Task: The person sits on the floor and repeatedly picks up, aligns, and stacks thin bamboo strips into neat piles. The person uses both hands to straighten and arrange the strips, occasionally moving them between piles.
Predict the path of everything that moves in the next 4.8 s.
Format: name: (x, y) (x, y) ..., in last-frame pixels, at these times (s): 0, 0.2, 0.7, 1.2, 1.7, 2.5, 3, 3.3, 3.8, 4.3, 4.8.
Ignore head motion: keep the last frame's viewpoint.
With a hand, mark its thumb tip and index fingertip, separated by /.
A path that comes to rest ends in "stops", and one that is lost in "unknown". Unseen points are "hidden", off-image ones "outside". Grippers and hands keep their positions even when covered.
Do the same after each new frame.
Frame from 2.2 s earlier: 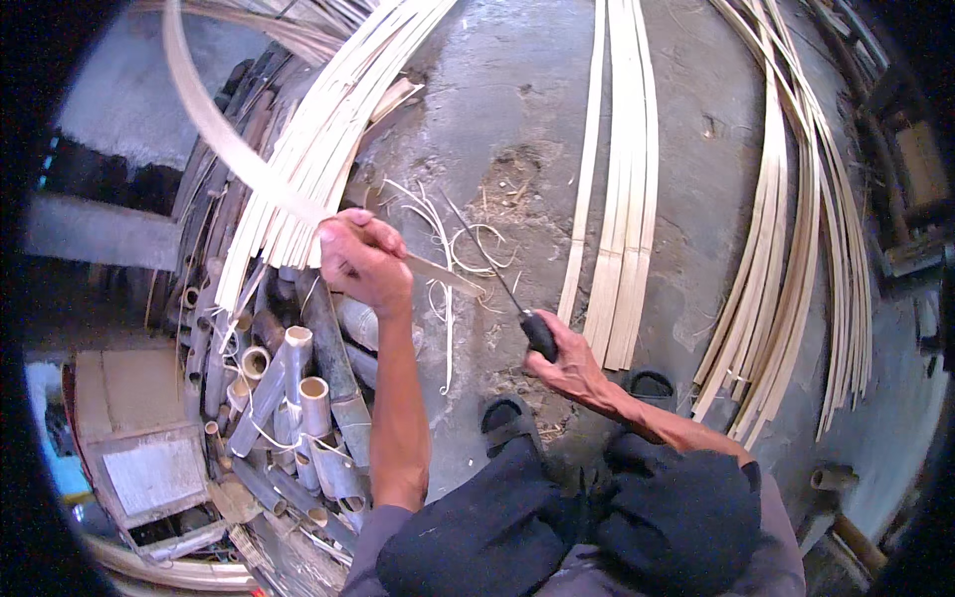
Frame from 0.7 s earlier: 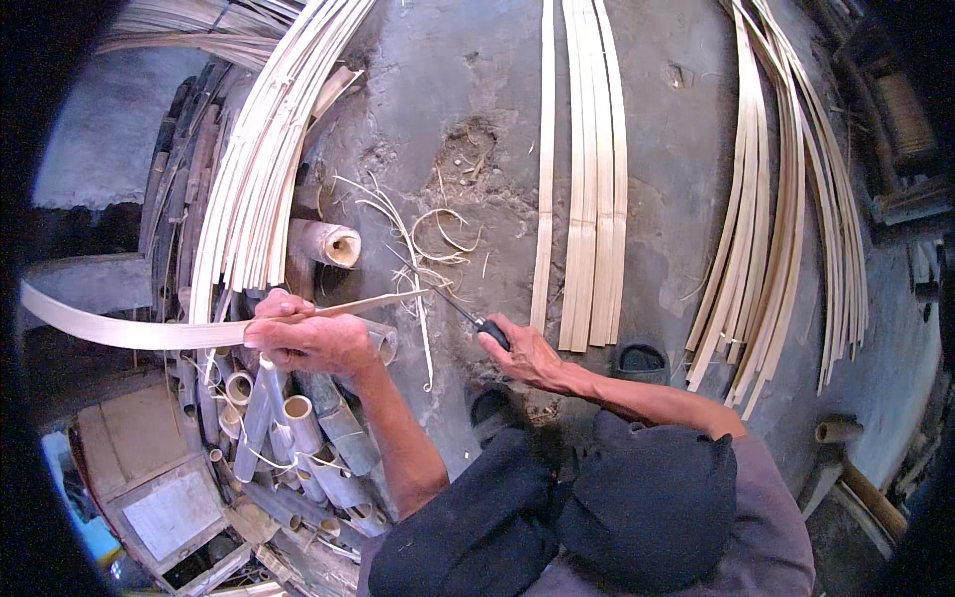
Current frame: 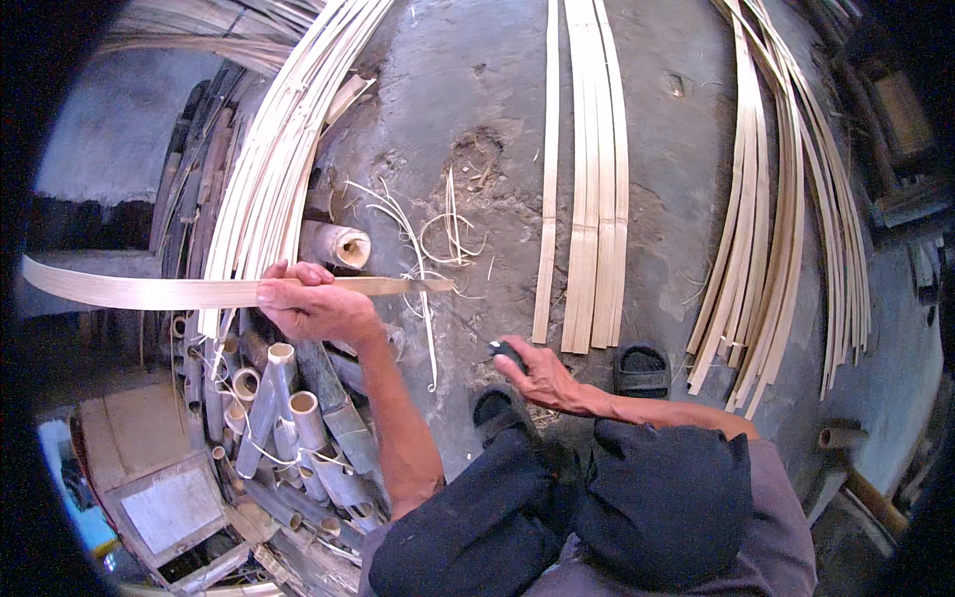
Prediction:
large black-handled knife: (489, 343) (430, 324) (470, 314) (479, 320) stops
thin pale bamboo strip: (157, 294) (167, 304) (146, 298) (321, 72) (594, 107) (575, 89) (580, 90) (577, 88) (568, 93) (570, 90) (567, 122)
thin pale bamboo strip: (551, 134) (551, 134) (551, 134) (551, 134) (551, 134) (549, 85) (549, 85) (548, 83) (547, 88) (552, 86) (550, 122)
left hand: (254, 289)/(293, 270) (260, 286)/(291, 265) (211, 285)/(259, 268) (387, 156)/(443, 174) (667, 243)/(665, 225) (558, 248)/(561, 245) (557, 266)/(564, 263) (557, 268)/(565, 266) (554, 273)/(557, 274) (556, 277)/(557, 268) (557, 276)/(555, 257)
right hand: (500, 361)/(499, 343) (472, 367)/(473, 341) (502, 341)/(506, 309) (520, 326)/(522, 326) (563, 333)/(555, 342) (584, 213)/(574, 229) (579, 226)/(572, 240) (574, 232)/(565, 245) (563, 262)/(555, 278) (564, 275)/(557, 286) (564, 277)/(569, 270)

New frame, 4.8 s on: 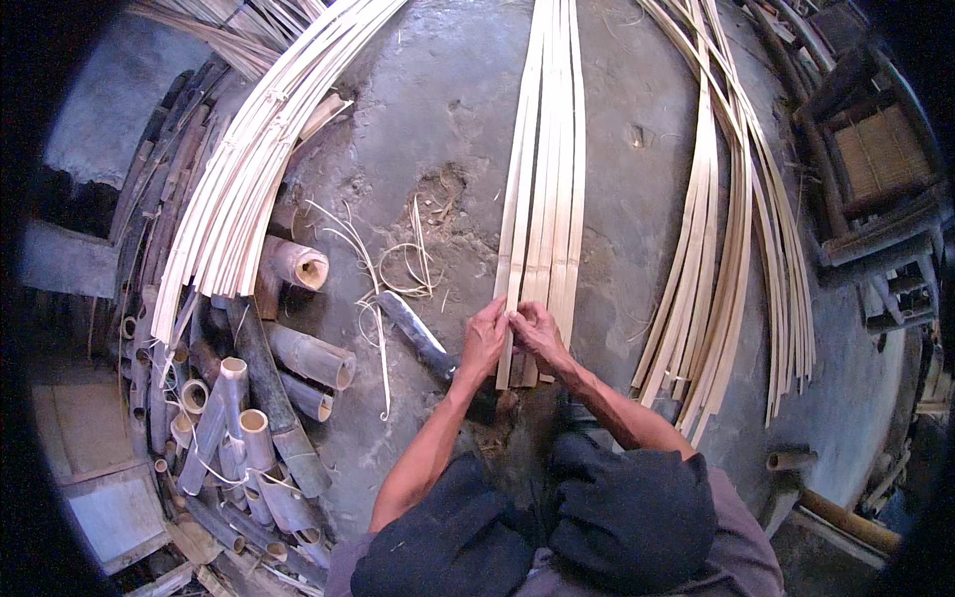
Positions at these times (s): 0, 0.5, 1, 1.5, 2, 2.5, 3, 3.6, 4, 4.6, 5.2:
thin pale bamboo strip: (527, 164) (521, 172) (538, 128) stops
thin pale bamboo strip: (513, 164) (507, 173) (512, 189) (512, 180) (514, 138) (515, 136) (526, 134) (532, 121) stops
thin pale bamboo strip: (579, 164) (579, 164) (579, 164) (579, 164) (579, 164) (579, 164) (579, 164) (636, 138) (775, 168) (745, 187) hidden
left hand: (506, 312)/(505, 294) (506, 294)/(508, 304) (512, 301)/(511, 294) (511, 308)/(511, 289) (516, 334)/(510, 299) (505, 324)/(492, 293) (505, 331)/(493, 301) (488, 321)/(484, 292) (502, 318)/(505, 296) (519, 361)/(521, 342) (501, 367)/(503, 350)
right hand: (512, 313)/(517, 307) (522, 306)/(523, 289) (529, 309)/(530, 281) (519, 317)/(518, 288) (521, 317)/(520, 289) (523, 316)/(522, 289) (528, 309)/(528, 282) (585, 282)/(587, 275) (684, 260)/(692, 253) (672, 287)/(691, 274) (551, 299)/(569, 275)

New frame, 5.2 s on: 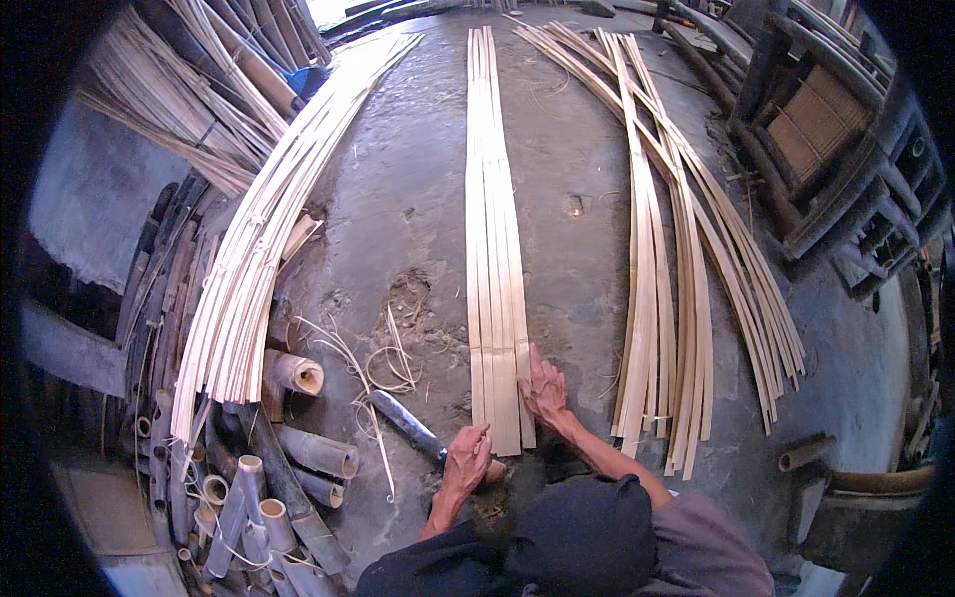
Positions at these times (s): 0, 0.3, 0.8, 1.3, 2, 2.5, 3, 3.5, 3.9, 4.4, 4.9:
thin pale bamboo strip: (513, 224) (571, 231) (703, 228) (719, 258) hidden hidden hidden hidden hidden hidden hidden
thin pale bamboo strip: (503, 224) (503, 224) (503, 224) (503, 224) (556, 237) (691, 237) (677, 275) hidden hidden hidden hidden
thin pale bamboo strip: (492, 224) (492, 224) (492, 224) (492, 224) (492, 224) (492, 224) (492, 224) (492, 224) (493, 237) (707, 237) (741, 246)
left hand: (486, 441)/(486, 426) (477, 439)/(476, 425) (512, 434)/(514, 418) (528, 461)/(528, 448) (504, 435)/(483, 405) (503, 432)/(478, 398) (457, 414)/(449, 382) (457, 419)/(453, 395) (493, 427)/(486, 402) (487, 429)/(481, 405) (482, 427)/(476, 405)
right hand: (524, 374)/(537, 348) (596, 341)/(594, 346) (739, 342)/(751, 327) (733, 342)/(743, 329) (580, 341)/(572, 346) (689, 352)/(701, 338) (664, 375)/(682, 360) (472, 388)/(478, 371) (499, 391)/(507, 380) (712, 331)/(723, 321) (773, 331)/(781, 321)

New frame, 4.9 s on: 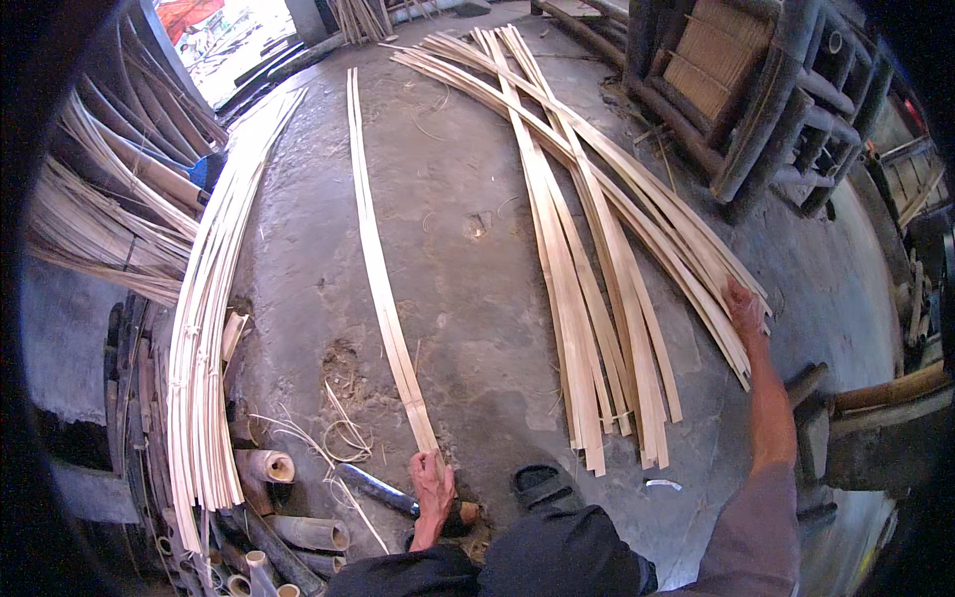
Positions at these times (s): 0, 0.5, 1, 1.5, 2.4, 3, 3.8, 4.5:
thin pale bamboo strip: (376, 254) (376, 254) (376, 254) (462, 234) (556, 255) hidden hidden hidden
thin pale bamboo strip: (367, 254) (367, 254) (367, 254) (367, 294) (376, 288) (569, 232) (669, 220) hidden
left hand: (448, 470)/(435, 451) (444, 467)/(433, 453) (438, 458)/(420, 448) (440, 454)/(433, 444) (450, 458)/(449, 451) (477, 456)/(482, 453) (466, 475)/(470, 472) (406, 502)/(402, 496)
right hand: (722, 288)/(729, 273) (742, 274)/(752, 258) (441, 432)/(445, 427) (507, 377)/(511, 368) (573, 366)/(589, 342) (595, 324)/(606, 304) (717, 310)/(727, 287) (452, 511)/(432, 481)

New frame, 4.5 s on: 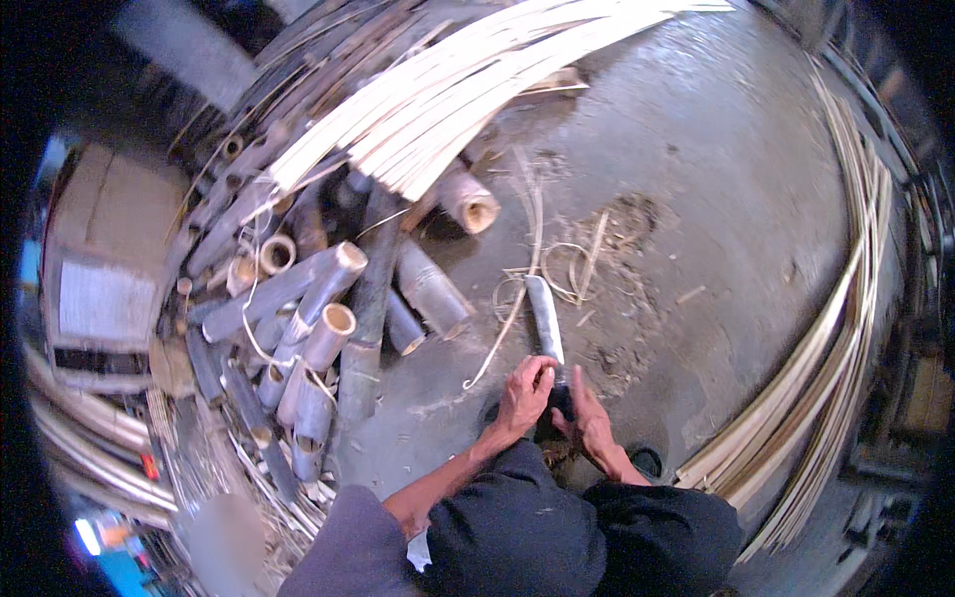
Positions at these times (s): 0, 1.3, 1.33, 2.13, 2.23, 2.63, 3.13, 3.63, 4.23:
bundle of pale bamboo strips: (395, 87) (395, 87) (395, 87) (395, 87) (485, 19) (553, 98) (565, 62) (677, 105) (660, 201)
left hand: (552, 371)/(552, 362) (396, 485)/(369, 456) (390, 467)/(361, 437) (294, 189)/(281, 130) (293, 169)/(287, 116) (408, 359)/(377, 297) (445, 381)/(422, 329) (525, 350)/(527, 331) (547, 382)/(540, 372)
right hand: (556, 411)/(574, 374) (484, 384)/(468, 368) (490, 376)/(474, 359) (618, 330)/(615, 316) (621, 326)/(621, 317) (569, 122)/(535, 134) (541, 66)/(513, 88) (680, 94)/(653, 100) (670, 223)/(644, 225)

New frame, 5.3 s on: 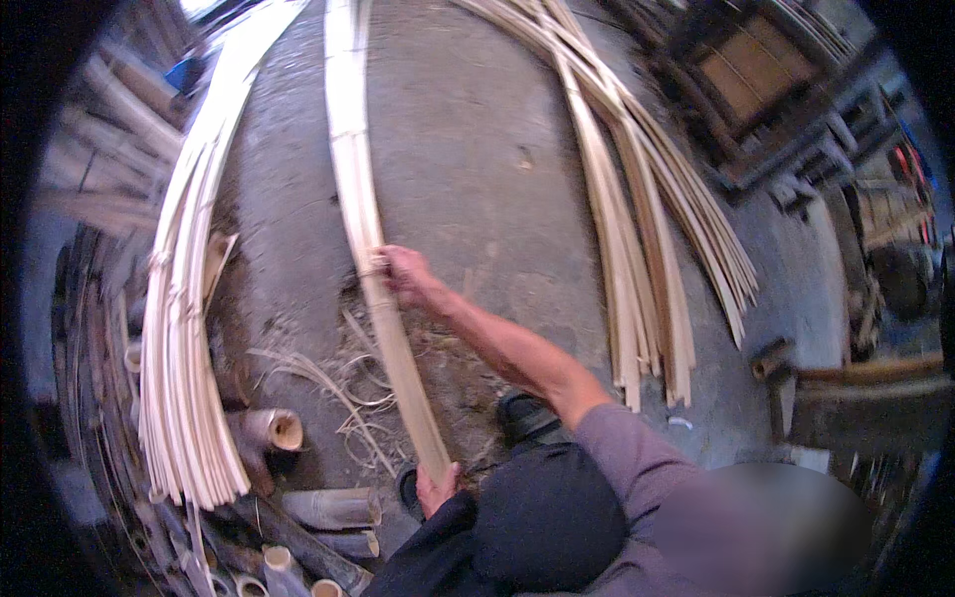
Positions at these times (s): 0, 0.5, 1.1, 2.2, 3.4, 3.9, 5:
bundle of pale bamboo strips: (366, 239) (361, 241) (356, 265) (335, 270) (111, 431) hidden outside
left hand: (455, 465)/(438, 458) (450, 468)/(436, 462) (456, 467)/(443, 464) (412, 492)/(413, 482) unknown
right hand: (376, 248)/(370, 253) (366, 271)/(372, 274) (390, 240)/(392, 235) (338, 289)/(340, 302) (162, 501)/(121, 505) unknown

